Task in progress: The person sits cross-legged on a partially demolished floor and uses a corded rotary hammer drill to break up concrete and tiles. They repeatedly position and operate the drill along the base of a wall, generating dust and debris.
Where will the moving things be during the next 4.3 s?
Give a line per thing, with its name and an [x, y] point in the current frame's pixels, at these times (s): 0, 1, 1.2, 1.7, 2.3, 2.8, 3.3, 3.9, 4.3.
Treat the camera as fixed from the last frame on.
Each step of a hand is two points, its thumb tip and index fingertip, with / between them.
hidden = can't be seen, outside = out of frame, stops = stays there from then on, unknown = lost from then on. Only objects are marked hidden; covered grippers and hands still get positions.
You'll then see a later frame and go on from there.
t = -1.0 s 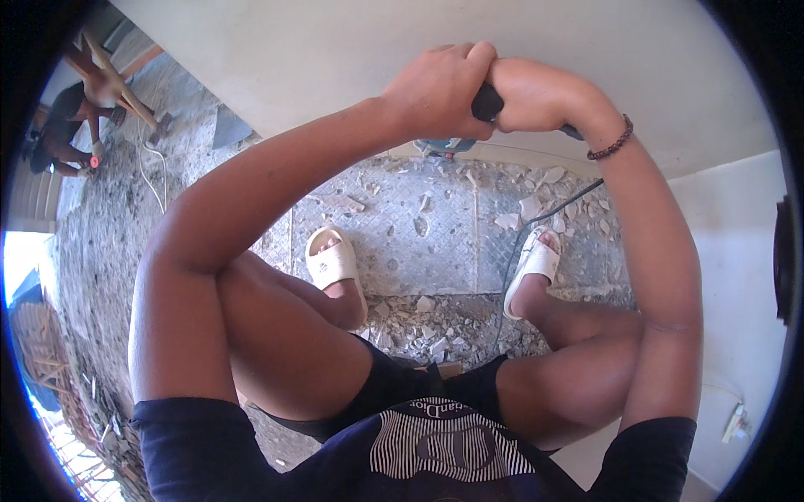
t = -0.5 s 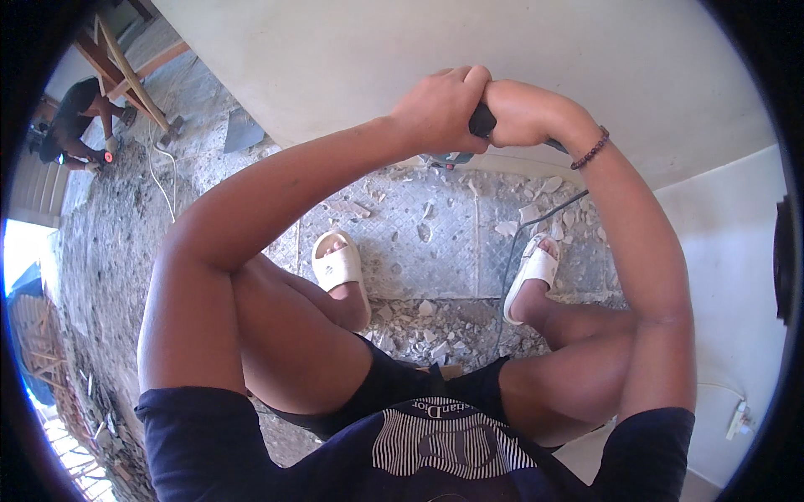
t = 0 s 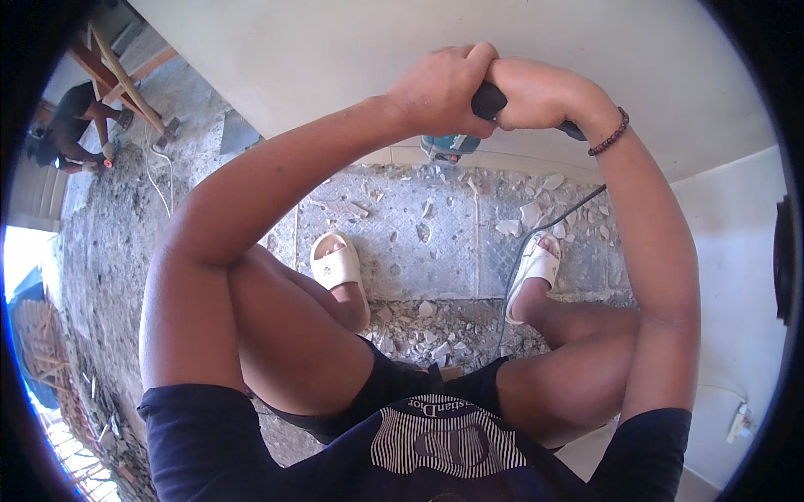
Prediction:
teal and black corded rotary hammer drill: [462, 136] [441, 145] [436, 143] [342, 139] [313, 146] [280, 155] [284, 157] stops
left hand: [484, 126]/[490, 67] [456, 132]/[457, 76] [450, 133]/[449, 74] [356, 121]/[345, 65] [320, 147]/[306, 100] [295, 158]/[274, 109] [294, 145]/[265, 93] [288, 151]/[255, 99] [288, 151]/[259, 103]
right hand: [506, 122]/[488, 105] [474, 125]/[469, 119] [470, 127]/[460, 116] [376, 114]/[366, 104] [344, 139]/[337, 134] [312, 146]/[307, 141] [301, 132]/[297, 127] stops

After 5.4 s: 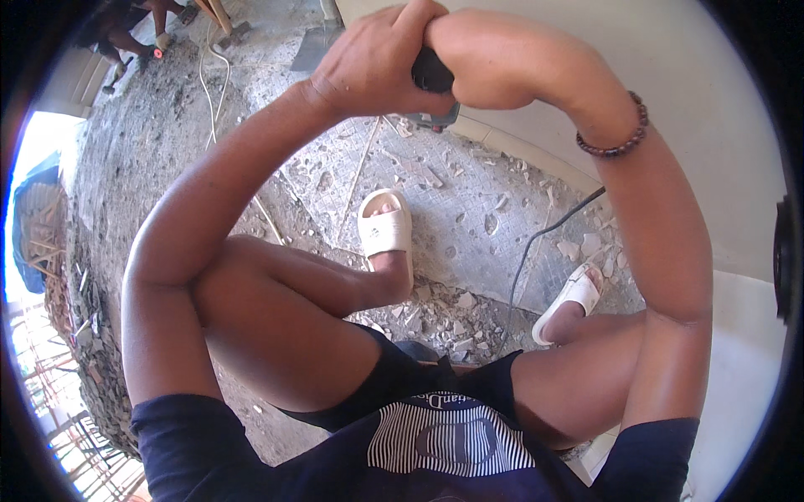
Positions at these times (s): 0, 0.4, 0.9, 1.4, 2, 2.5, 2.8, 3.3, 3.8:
teal and black corded rotary hammer drill: [433, 100] [430, 99] [422, 98] [421, 96] [433, 94] [434, 97] [443, 98] [445, 107] [451, 167]
left hand: [447, 99]/[440, 23] [447, 103]/[438, 19] [433, 97]/[431, 33] [432, 99]/[432, 29] [453, 104]/[441, 13] [451, 103]/[441, 21] [452, 101]/[453, 38] [460, 103]/[470, 29] [449, 186]/[506, 122]
right hand: [469, 86]/[461, 76] [470, 81]/[458, 71] [459, 92]/[449, 83] [459, 88]/[447, 80] [468, 87]/[469, 81] [469, 96]/[474, 91] [481, 97]/[469, 90] [481, 111]/[477, 95] [459, 202]/[460, 184]

